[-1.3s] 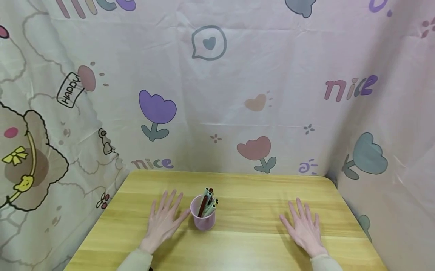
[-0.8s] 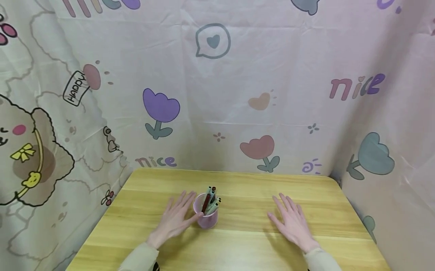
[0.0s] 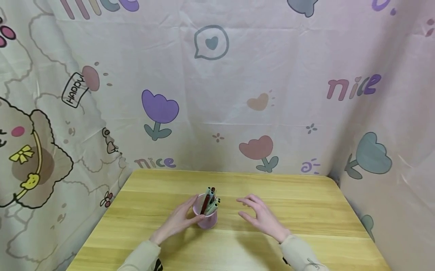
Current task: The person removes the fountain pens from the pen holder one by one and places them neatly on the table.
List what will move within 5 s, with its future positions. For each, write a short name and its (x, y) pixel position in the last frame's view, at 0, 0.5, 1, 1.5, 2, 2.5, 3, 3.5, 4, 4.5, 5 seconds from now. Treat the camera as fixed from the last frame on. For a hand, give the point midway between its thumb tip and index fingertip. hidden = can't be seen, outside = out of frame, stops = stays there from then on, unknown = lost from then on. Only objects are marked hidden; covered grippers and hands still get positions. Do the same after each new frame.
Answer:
mint green fountain pen: (211, 211) (211, 211) (211, 210) (210, 211) (210, 211) (212, 208) (217, 206) (226, 201) (237, 199) (246, 204) (252, 217)
right hand: (234, 209) (218, 207) (211, 207) (208, 209) (208, 212) (211, 205) (220, 202) (234, 196) (246, 191) (247, 196) (249, 209)

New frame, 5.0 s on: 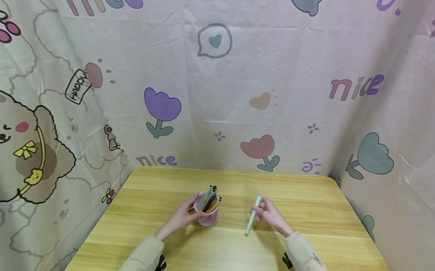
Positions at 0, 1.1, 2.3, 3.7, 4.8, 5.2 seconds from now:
mint green fountain pen: (253, 215) (253, 221) (252, 221) (252, 224) stops
right hand: (250, 208) (247, 212) (247, 212) (213, 204) (217, 203) (223, 200)

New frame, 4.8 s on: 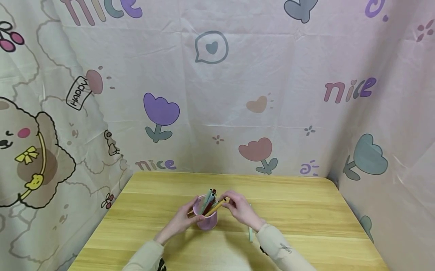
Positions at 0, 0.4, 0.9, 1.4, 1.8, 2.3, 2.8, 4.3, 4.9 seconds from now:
yellow fountain pen: (216, 208) (220, 206) (227, 201) (237, 197) (244, 192) (250, 191) (257, 203) (258, 224) (259, 227)
right hand: (216, 205) (222, 202) (231, 193) (238, 188) (243, 189) (253, 186) (258, 193) (253, 217) (254, 218)

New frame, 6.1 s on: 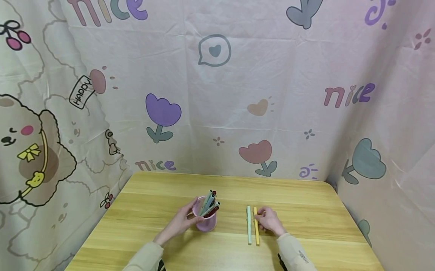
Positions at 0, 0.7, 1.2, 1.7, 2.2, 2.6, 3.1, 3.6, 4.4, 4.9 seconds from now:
right hand: (253, 218) (253, 219) (253, 218) (253, 214) (247, 209) (239, 209) (227, 213) (217, 213) (211, 212) (208, 212)

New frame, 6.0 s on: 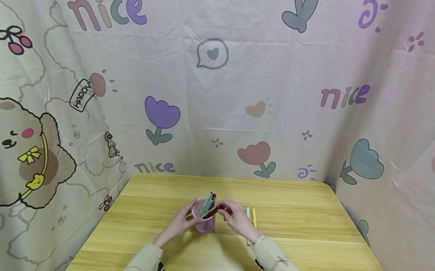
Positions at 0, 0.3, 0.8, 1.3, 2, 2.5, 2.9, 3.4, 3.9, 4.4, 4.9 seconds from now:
dark red fountain pen: (213, 212) (214, 211) (216, 210) (218, 210) (219, 209) (220, 209) (222, 207) (226, 206) (232, 204) (242, 202) (255, 198)
right hand: (212, 211) (213, 210) (216, 209) (220, 207) (223, 206) (224, 205) (225, 204) (231, 202) (238, 200) (249, 197) (259, 195)

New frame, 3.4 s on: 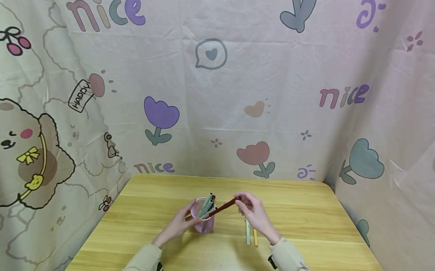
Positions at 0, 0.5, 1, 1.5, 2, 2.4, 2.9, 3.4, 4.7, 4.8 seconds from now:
dark red fountain pen: (225, 206) (231, 204) (241, 202) (254, 198) (259, 201) (268, 211) (269, 220) (268, 223) (262, 227) (261, 227)
right hand: (230, 202) (237, 200) (248, 196) (258, 195) (265, 192) (271, 192) (266, 201) (265, 204) (257, 217) (256, 216)

